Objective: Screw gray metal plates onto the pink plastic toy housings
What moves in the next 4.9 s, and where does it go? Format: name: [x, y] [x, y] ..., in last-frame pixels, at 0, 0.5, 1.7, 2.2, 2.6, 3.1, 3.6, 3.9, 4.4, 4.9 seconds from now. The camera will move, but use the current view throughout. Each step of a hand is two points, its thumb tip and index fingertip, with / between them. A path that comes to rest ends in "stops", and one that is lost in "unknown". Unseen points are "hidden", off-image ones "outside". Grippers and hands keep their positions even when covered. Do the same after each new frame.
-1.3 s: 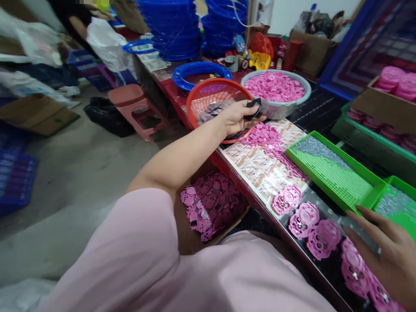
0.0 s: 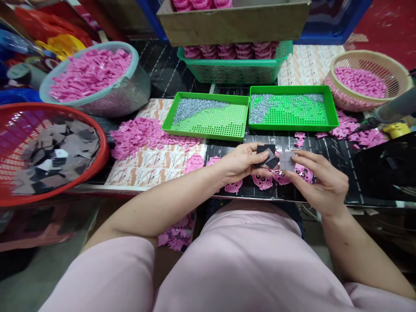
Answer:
bunch of gray metal plates: [268, 157] [270, 160] [276, 171] [267, 169] [260, 168] [262, 173] [251, 172] [249, 170] [211, 175] [191, 177]
gray metal plate: [287, 160] [294, 164] [302, 174] hidden hidden hidden hidden hidden [305, 179] [305, 179]
gray metal plate: hidden hidden hidden [290, 167] [282, 171] hidden hidden hidden hidden hidden
left hand: [274, 156]/[274, 153] [281, 162]/[277, 160] [280, 177]/[282, 168] [275, 174]/[279, 170] [269, 169]/[269, 165] [271, 181]/[267, 181] [250, 173]/[248, 178] [250, 176]/[249, 177] [214, 180]/[216, 173] [199, 184]/[204, 176]
right hand: [287, 174]/[291, 159] [293, 177]/[305, 151] [302, 169]/[302, 165] [300, 164]/[300, 170] [291, 169]/[296, 174] [273, 174]/[273, 170] [267, 171]/[269, 167] [258, 169]/[260, 165] [231, 178]/[233, 176] [214, 177]/[213, 175]

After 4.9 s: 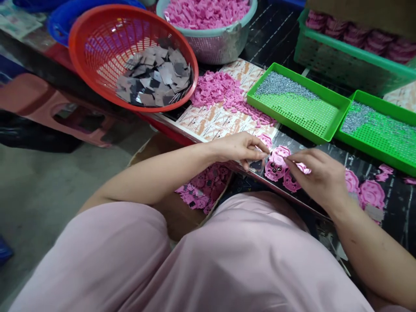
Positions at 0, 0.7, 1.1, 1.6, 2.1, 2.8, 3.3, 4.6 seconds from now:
bunch of gray metal plates: [261, 152] [256, 147] [233, 112] hidden hidden hidden hidden hidden
pink toy housing: [372, 199] [372, 199] [372, 199] [372, 199] [372, 199] [370, 184] [371, 179] [375, 177]
left hand: [269, 162]/[271, 156] [261, 153]/[269, 138] [238, 115]/[242, 106] [166, 68]/[155, 50] [323, 182]/[330, 173] [364, 194]/[363, 190] [359, 190]/[362, 190] [362, 185]/[362, 189]
right hand: [287, 163]/[285, 160] [262, 159]/[265, 153] [267, 149]/[267, 147] [274, 165]/[271, 158] outside outside outside outside

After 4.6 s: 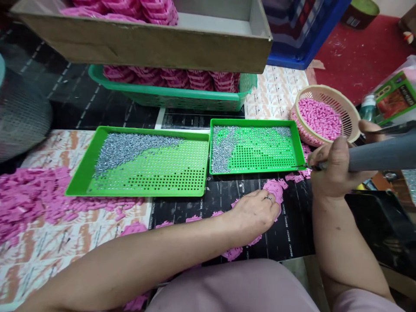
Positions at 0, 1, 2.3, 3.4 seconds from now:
left hand: [267, 211]/[270, 211] [274, 212]/[270, 206] [272, 204]/[271, 201] [276, 203]/[270, 196]

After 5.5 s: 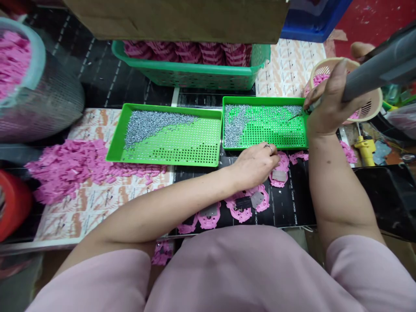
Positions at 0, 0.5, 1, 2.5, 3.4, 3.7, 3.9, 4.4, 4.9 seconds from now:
gray electric screwdriver: [370, 76] [376, 106] [384, 151] outside [411, 236] [409, 227] [407, 221] [405, 239] [408, 246]
left hand: [275, 163]/[274, 162] [274, 140]/[274, 129] [277, 165]/[268, 163] [279, 193]/[271, 191] [276, 176]/[273, 175] [277, 174]/[275, 174] [281, 178]/[276, 175] [283, 188]/[272, 178] [284, 189]/[273, 181]

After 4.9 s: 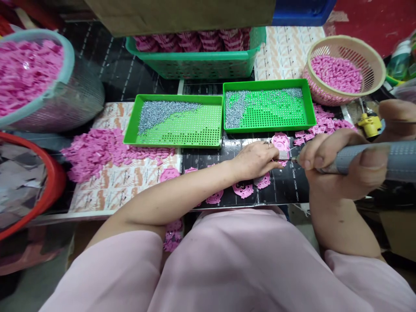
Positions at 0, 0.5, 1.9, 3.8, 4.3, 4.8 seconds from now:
gray electric screwdriver: [380, 161] [380, 160] [365, 132] hidden [354, 138] hidden
pink toy housing: [262, 180] [262, 180] [262, 180] [262, 180] [262, 180] [262, 170]
pink toy housing: [281, 149] [281, 149] [281, 149] [281, 150] [290, 153] [289, 153]
left hand: [283, 166]/[273, 161] [279, 162]/[273, 160] [278, 163]/[274, 159] [277, 163]/[276, 151] [285, 164]/[287, 147] [267, 180]/[261, 170]
right hand: [369, 148]/[333, 171] [342, 151]/[323, 157] [309, 136]/[324, 106] unknown

